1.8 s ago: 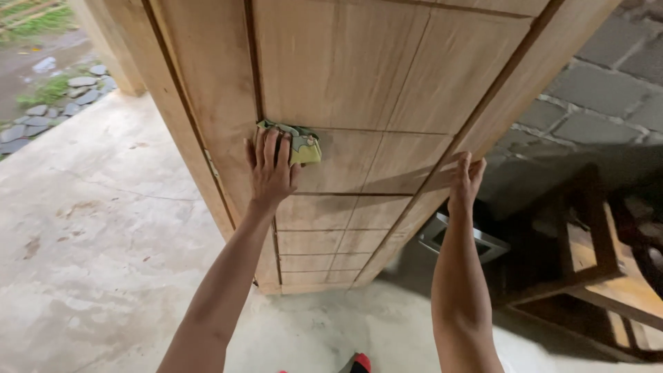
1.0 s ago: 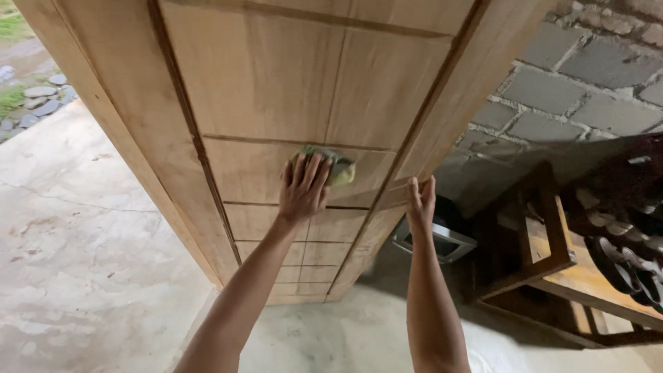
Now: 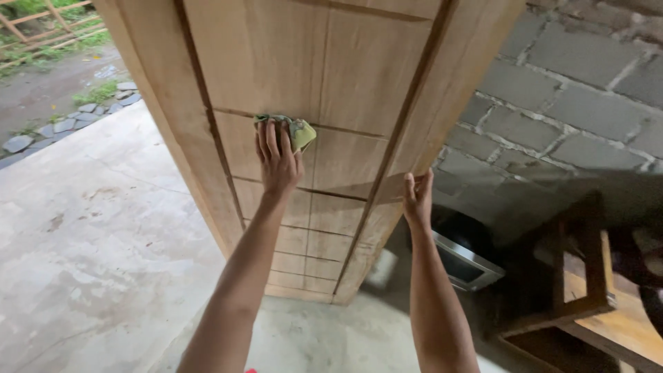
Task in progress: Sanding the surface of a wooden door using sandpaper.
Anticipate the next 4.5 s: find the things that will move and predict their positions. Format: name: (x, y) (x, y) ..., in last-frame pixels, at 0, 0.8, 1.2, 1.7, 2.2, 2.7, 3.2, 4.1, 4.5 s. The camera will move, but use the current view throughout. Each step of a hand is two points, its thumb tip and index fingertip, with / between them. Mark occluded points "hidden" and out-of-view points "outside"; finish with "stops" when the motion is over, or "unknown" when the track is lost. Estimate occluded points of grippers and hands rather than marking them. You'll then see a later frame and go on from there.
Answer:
green folded sandpaper: (290, 133) (423, 127) (416, 152) (394, 185) (405, 167) (391, 167) (384, 160) (416, 163) (412, 162)
wooden panel door: (306, 140) (290, 139) (294, 138) (288, 137) (292, 140) (294, 133) (292, 131) (294, 130) (288, 125)
left hand: (299, 146)/(282, 124) (419, 152)/(423, 121) (410, 172)/(411, 144) (385, 204)/(392, 183) (391, 185)/(396, 161) (372, 169)/(366, 139) (365, 157)/(359, 137) (172, 117)/(141, 110) (146, 102)/(160, 116)
right hand: (408, 174)/(416, 166) (398, 179)/(413, 160) (395, 180)/(409, 163) (403, 193)/(409, 169) (401, 174)/(409, 168) (393, 176)/(426, 164) (387, 166)/(397, 148) (412, 156)/(407, 157) (412, 153)/(403, 157)

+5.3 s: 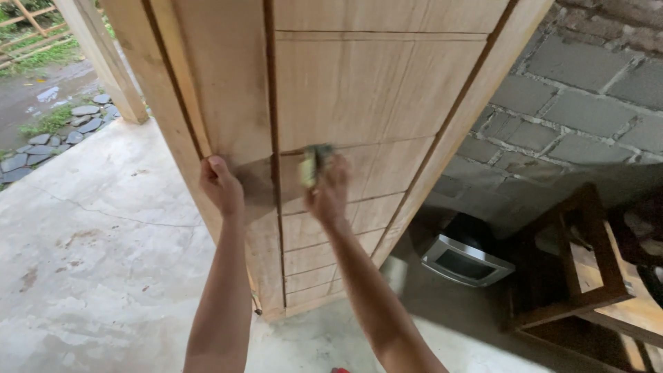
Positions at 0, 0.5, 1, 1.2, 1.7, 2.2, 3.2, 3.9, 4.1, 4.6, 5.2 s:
green folded sandpaper: (316, 164) (423, 149) (378, 172) (434, 159) (319, 188) (355, 181) (237, 213) (201, 171) (214, 226) (200, 187) (203, 201)
wooden panel door: (337, 145) (328, 158) (323, 171) (323, 175) (320, 174) (311, 179) (297, 185) (295, 187) (282, 188) (281, 185) (288, 184)
left hand: (213, 155)/(226, 168) (171, 173)/(185, 195) (160, 203)/(180, 220) (161, 210)/(179, 227) (162, 206)/(180, 226) (163, 209)/(179, 224) (152, 214)/(168, 226) (161, 200)/(176, 206) (161, 200)/(176, 207) (160, 194)/(179, 196) (159, 192)/(182, 188)
right hand: (304, 179)/(313, 159) (409, 161)/(423, 145) (372, 184)/(387, 168) (418, 178)/(435, 155) (303, 204)/(320, 183) (346, 193)/(349, 174) (231, 230)/(233, 210) (198, 198)/(201, 177) (201, 245)/(203, 231) (194, 208)/(193, 185) (189, 218)/(189, 198)

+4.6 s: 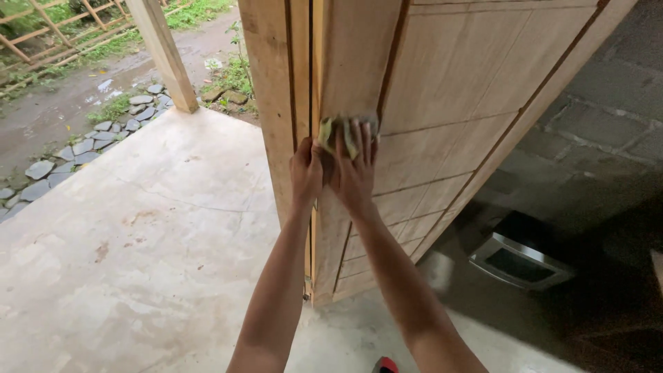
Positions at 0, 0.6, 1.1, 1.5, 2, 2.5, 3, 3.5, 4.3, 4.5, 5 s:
green folded sandpaper: (347, 135) (341, 150) (329, 126) (332, 189) (350, 169) (346, 152) (332, 208) (347, 193) (359, 189) (361, 187) (352, 206)
wooden panel door: (420, 135) (416, 137) (417, 134) (414, 131) (406, 135) (404, 141) (406, 147) stops
left hand: (317, 138)/(321, 145) (308, 140)/(315, 141) (294, 134)/(317, 146) (296, 133)/(316, 153) (327, 139)/(315, 135) (323, 137)/(320, 144) (323, 140)/(320, 146) (321, 142)/(317, 149) (319, 145)/(314, 153) stops
right hand: (338, 154)/(343, 132) (327, 165)/(330, 146) (325, 143)/(322, 120) (328, 204)/(322, 188) (346, 184)/(350, 164) (341, 166)/(346, 154) (335, 218)/(332, 206) (341, 204)/(345, 193) (352, 200)/(360, 183) (353, 198)/(360, 182) (346, 213)/(360, 198)

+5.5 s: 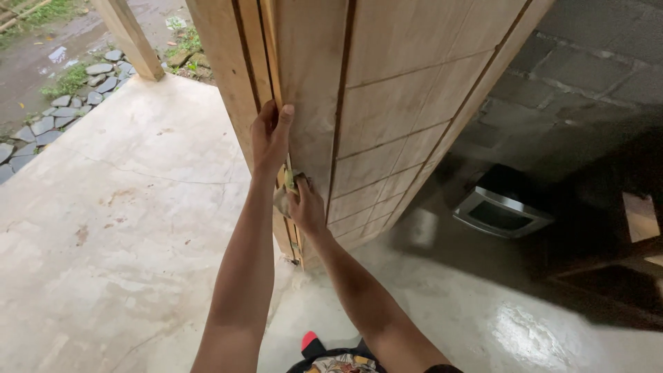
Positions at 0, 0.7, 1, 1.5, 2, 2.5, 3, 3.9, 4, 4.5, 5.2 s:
green folded sandpaper: (289, 189) (351, 143) (378, 150) (405, 147) (445, 132) (463, 130) (429, 131) (411, 109) (460, 80) (502, 72) (406, 151)
wooden panel door: (383, 109) (378, 112) (386, 102) (424, 90) (450, 87) (466, 92) (477, 94) (490, 79) (491, 79) (495, 74) (493, 64)
left hand: (290, 106)/(287, 115) (272, 119)/(273, 120) (280, 122)/(280, 122) (301, 121)/(298, 128) (307, 124)/(304, 131) (315, 130)/(295, 120) (318, 130)/(309, 127) (334, 127)/(325, 142) (333, 131)/(324, 143) (335, 127)/(324, 143) (336, 114)/(324, 126)
right hand: (292, 190)/(298, 177) (330, 155)/(358, 136) (364, 163)/(366, 153) (381, 158)/(402, 144) (437, 131)/(453, 120) (450, 132)/(471, 117) (424, 148)/(424, 129) (410, 127)/(404, 124) (450, 106)/(452, 90) (502, 72)/(516, 58) (401, 158)/(416, 139)

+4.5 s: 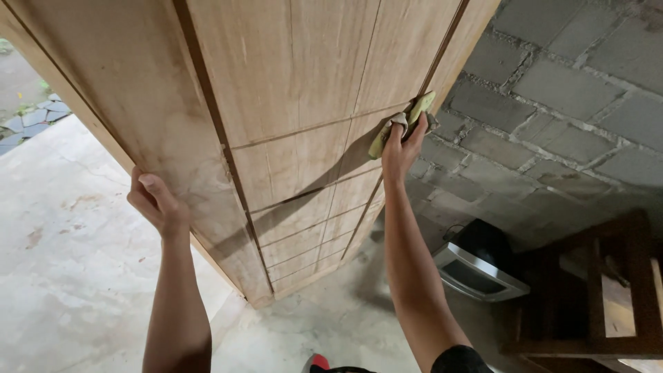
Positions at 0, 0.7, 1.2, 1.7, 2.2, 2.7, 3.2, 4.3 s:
green folded sandpaper: (404, 122) (308, 192) (239, 222) (274, 228) (289, 230) (283, 227) (296, 215) (275, 234)
wooden panel door: (300, 140) (295, 128) (273, 131) stops
left hand: (145, 174)/(160, 186) (150, 161)/(156, 168) (221, 238)/(232, 234) (263, 240)/(266, 243) (271, 235)/(274, 221) (262, 227)/(271, 219) (276, 231)/(255, 212) (272, 240)/(276, 241)
right hand: (401, 122)/(420, 108) (302, 199)/(320, 181) (251, 239)/(244, 212) (302, 215)/(312, 195) (312, 223)/(308, 217) (319, 216)/(312, 208) (318, 216)/(310, 214) (287, 236)/(285, 230)

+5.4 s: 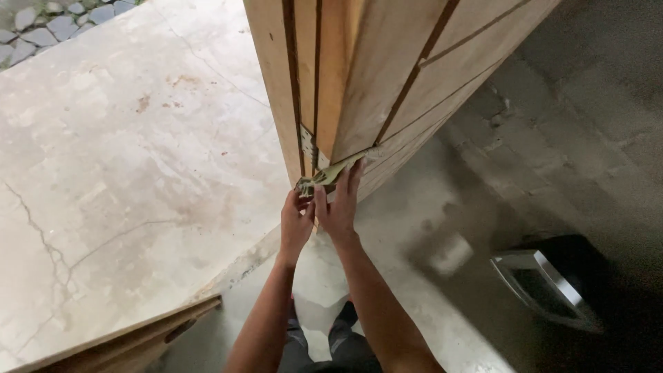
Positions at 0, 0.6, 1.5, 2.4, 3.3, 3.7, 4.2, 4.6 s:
green folded sandpaper: (331, 174) (332, 163) (335, 179) (336, 151) (327, 181) (325, 178) (329, 195) (329, 189)
left hand: (315, 198)/(311, 190) (292, 196)/(294, 190) (307, 179)/(307, 174) (297, 177)/(304, 171) (298, 187)/(304, 178) (292, 193)/(299, 182) (302, 187)/(308, 179) (294, 186)/(311, 185)
right hand: (319, 184)/(350, 160) (310, 169)/(350, 155) (314, 180)/(340, 169) (318, 157)/(359, 139) (303, 183)/(347, 170) (307, 176)/(347, 162) (314, 193)/(343, 182) (318, 195)/(346, 173)

